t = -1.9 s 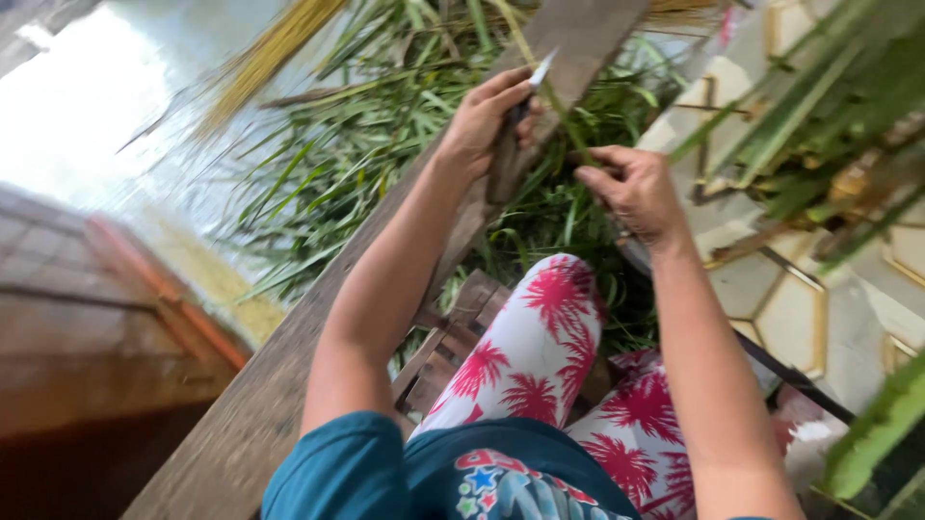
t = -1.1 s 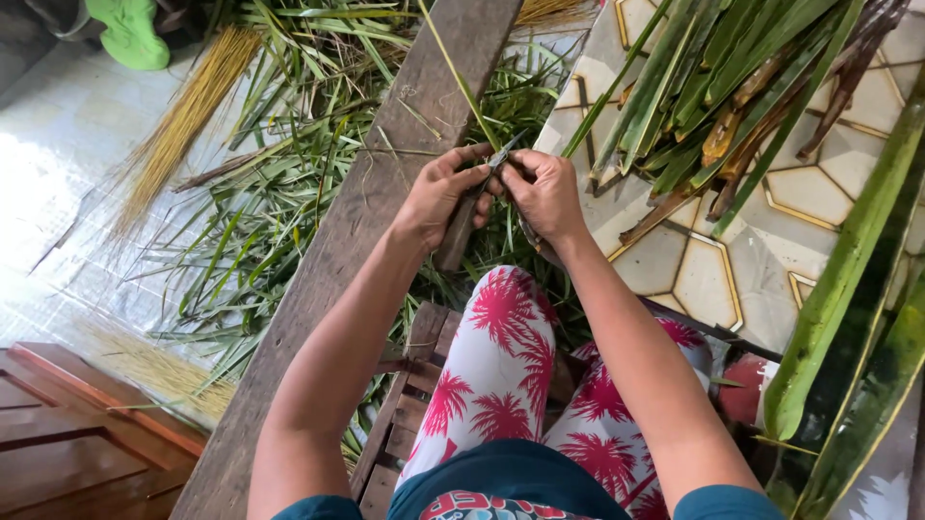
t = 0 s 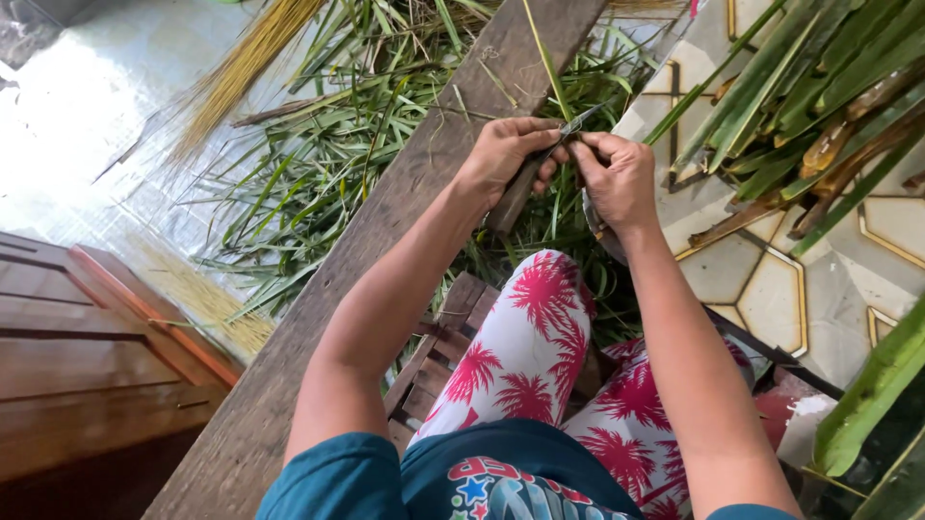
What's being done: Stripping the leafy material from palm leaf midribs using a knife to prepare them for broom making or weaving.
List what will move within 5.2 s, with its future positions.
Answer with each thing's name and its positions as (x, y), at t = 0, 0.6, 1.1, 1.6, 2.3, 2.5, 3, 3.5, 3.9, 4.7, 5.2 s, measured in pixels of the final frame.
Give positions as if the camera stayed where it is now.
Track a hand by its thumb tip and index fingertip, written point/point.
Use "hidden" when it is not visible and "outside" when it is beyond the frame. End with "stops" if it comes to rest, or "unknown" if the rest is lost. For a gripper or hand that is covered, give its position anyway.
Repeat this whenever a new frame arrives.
knife with dark wooden handle: (536, 165) (503, 148) (465, 128) (471, 130) (480, 132) (483, 134) (470, 129) (469, 139) (548, 172) (568, 170) (543, 153)
thin yellow-green palm leaf midrib: (548, 65) (515, 58) (515, 41) (563, 36) (581, 47) (586, 52) (599, 42) (562, 29) (592, 37) (546, 37) (534, 47)
left hand: (554, 132)/(557, 126) (519, 105)/(529, 92) (462, 87)/(459, 73) (465, 90)/(464, 74) (470, 104)/(475, 92) (472, 104)/(477, 94) (456, 103)/(461, 93) (459, 112)/(464, 104) (555, 142)/(562, 122) (577, 143)/(584, 129) (556, 121)/(562, 114)
right hand: (575, 149)/(570, 140) (566, 156)/(560, 145) (569, 153)/(561, 147) (595, 137)/(589, 130) (614, 132)/(607, 134) (618, 132)/(608, 135) (622, 126)/(605, 132) (601, 135)/(582, 138) (608, 132)/(589, 137) (589, 140)/(578, 153) (590, 156)/(581, 167)

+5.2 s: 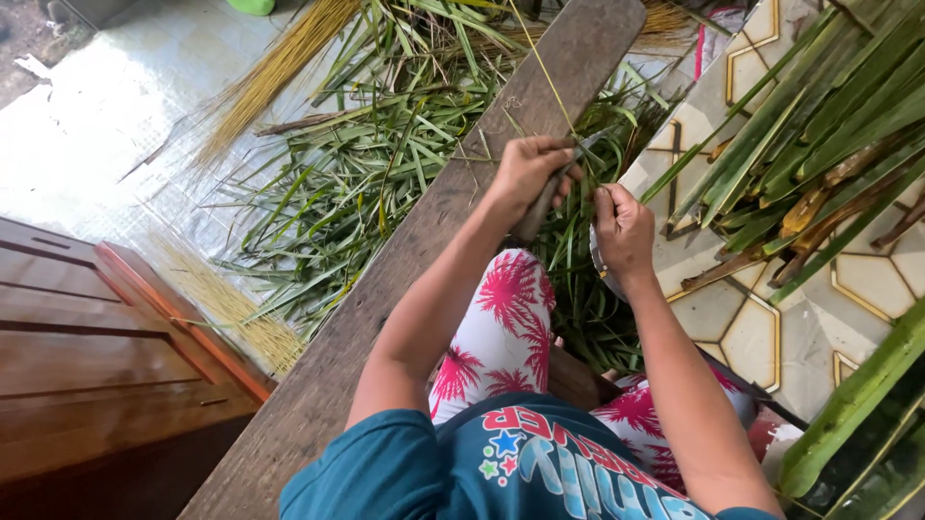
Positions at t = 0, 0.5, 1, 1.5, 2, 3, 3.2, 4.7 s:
knife with dark wooden handle: (554, 183) (505, 124) (556, 212) (527, 168) (555, 205) (501, 103) (507, 113) (529, 192)
thin yellow-green palm leaf midrib: (552, 87) (542, 83) (559, 94) (547, 105) (582, 103) (592, 136) (621, 132) (565, 138)
left hand: (568, 156)/(572, 148) (514, 86)/(519, 71) (571, 187)/(580, 172) (539, 136)/(545, 126) (572, 172)/(581, 161) (537, 81)/(551, 87) (515, 67)/(535, 85) (548, 157)/(565, 142)
right hand: (599, 191)/(589, 200) (598, 195)/(589, 200) (598, 187)/(585, 196) (593, 191)/(580, 195) (611, 185)/(594, 206) (615, 185)/(598, 199) (628, 177)/(612, 180) (606, 265)/(604, 252)

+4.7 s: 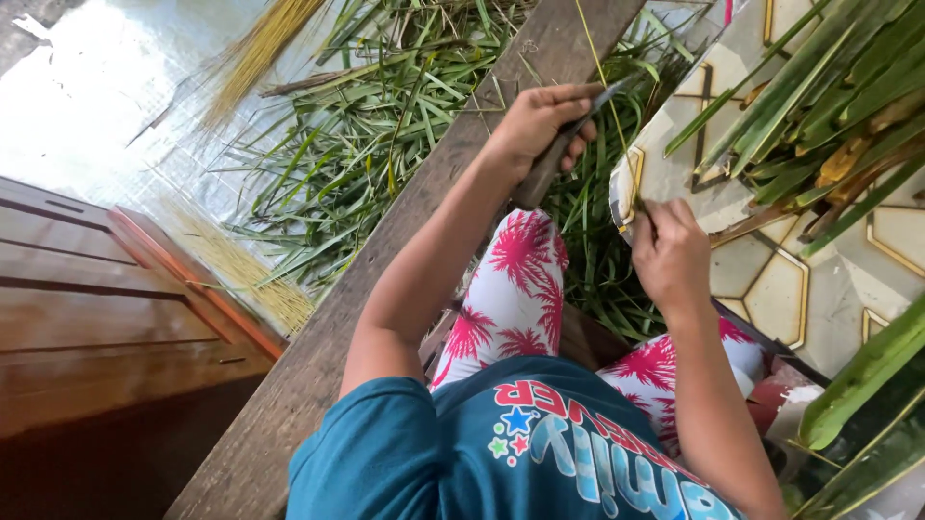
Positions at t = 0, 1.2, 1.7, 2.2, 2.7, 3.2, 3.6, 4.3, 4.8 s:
knife with dark wooden handle: (561, 142) (456, 68) (486, 104) (587, 212) (580, 223) (564, 214) (554, 196) (577, 201) (571, 199)
thin yellow-green palm leaf midrib: (603, 79) hidden (770, 290) (782, 223) (777, 250) (743, 285) (751, 272) (726, 247) (679, 213)
left hand: (583, 102)/(601, 86) (461, 20)/(472, 26) (524, 89)/(524, 94) (634, 190)/(639, 197) (620, 218)/(624, 212) (600, 210)/(605, 210) (587, 168)/(584, 175) (594, 178)/(610, 182) (591, 173)/(609, 158)

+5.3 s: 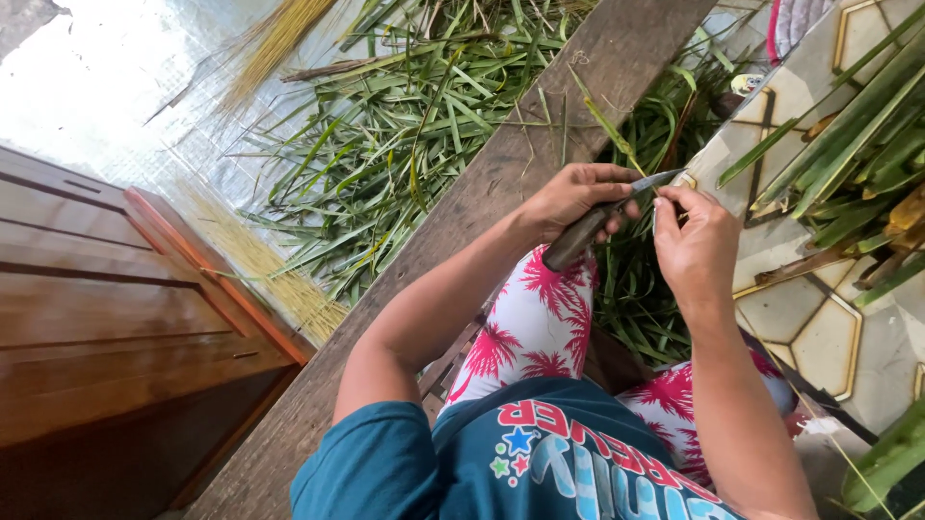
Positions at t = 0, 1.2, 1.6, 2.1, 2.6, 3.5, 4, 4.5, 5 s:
knife with dark wooden handle: (601, 212) (591, 200) (574, 195) (558, 169) (546, 169) (573, 191) (569, 191) stops
thin yellow-green palm leaf midrib: (697, 246) (690, 272) (690, 270) (681, 265) (675, 264) (661, 211) (657, 202) (661, 192) (653, 182)
left hand: (623, 189)/(635, 177) (616, 176)/(581, 105) (600, 163)/(581, 106) (571, 140)/(573, 117) (556, 140)/(566, 122) (594, 164)/(602, 141) (591, 160)/(598, 146) stops
right hand: (661, 203)/(657, 196) (657, 211)/(652, 201) (657, 214)/(653, 206) (646, 220)/(641, 210) (643, 221)/(640, 211) (614, 179)/(617, 174) (604, 179)/(611, 170) (611, 168)/(611, 163) (600, 160)/(619, 164)

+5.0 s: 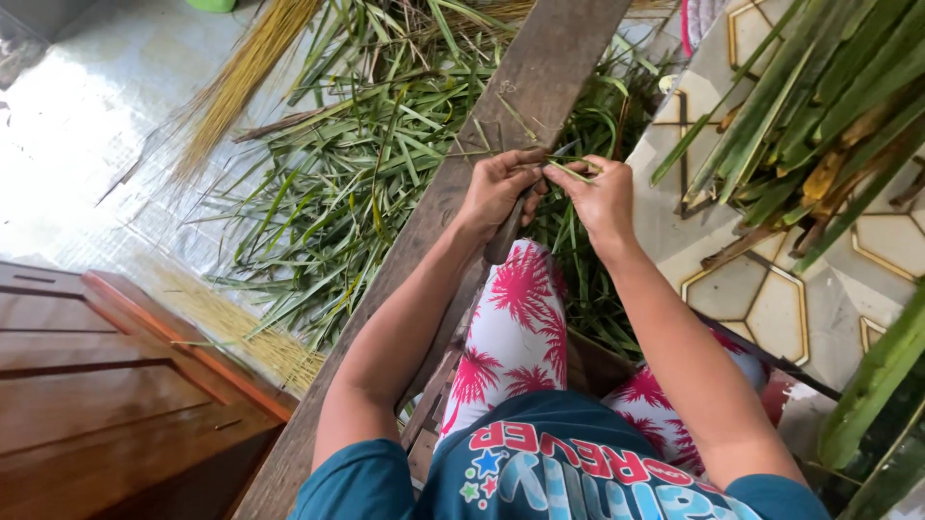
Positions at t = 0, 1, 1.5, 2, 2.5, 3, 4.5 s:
knife with dark wooden handle: (520, 202) (513, 191) (511, 190) (538, 212) (517, 198) (484, 182) (445, 159)
thin yellow-green palm leaf midrib: (600, 188) (596, 197) (600, 219) (605, 213) (598, 215) (598, 228) (604, 226)
left hand: (536, 172)/(542, 156) (522, 152)/(529, 134) (520, 155)/(528, 137) (554, 188)/(566, 171) (534, 172)/(545, 158) (496, 142)/(500, 127) (445, 121)/(450, 105)
right hand: (547, 174)/(566, 175) (581, 189)/(573, 172) (583, 206)/(575, 194) (588, 189)/(582, 182) (582, 201)/(570, 192) (582, 217)/(570, 210) (587, 219)/(579, 214)

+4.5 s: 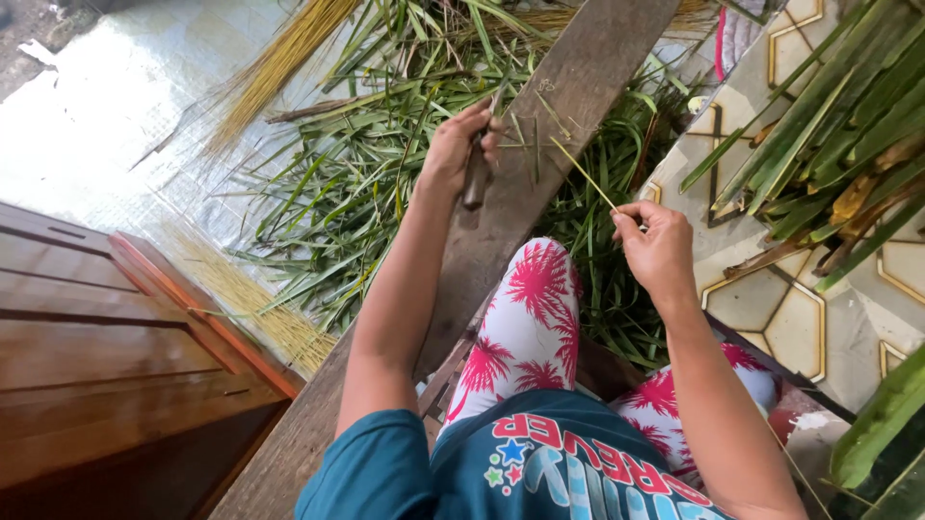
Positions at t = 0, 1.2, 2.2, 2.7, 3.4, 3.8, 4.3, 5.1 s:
knife with dark wooden handle: (481, 150) (486, 165) (544, 201) (500, 170) (555, 202) (542, 200) (541, 190) (567, 227)
thin yellow-green palm leaf midrib: (636, 231) (633, 234) (651, 218) (644, 234) (671, 221) (685, 241) (704, 264) (679, 236)
left hand: (485, 112)/(492, 98) (498, 125)/(503, 108) (572, 168)/(583, 152) (516, 135)/(522, 135) (577, 177)/(589, 156) (569, 169)/(579, 170) (568, 168)/(565, 135) (603, 189)/(612, 179)
right hand: (619, 222)/(611, 217) (618, 219)/(611, 217) (629, 199)/(625, 192) (623, 217)/(617, 212) (654, 200)/(647, 196) (655, 202)/(654, 198) (668, 203)/(666, 202) (660, 211)/(651, 211)

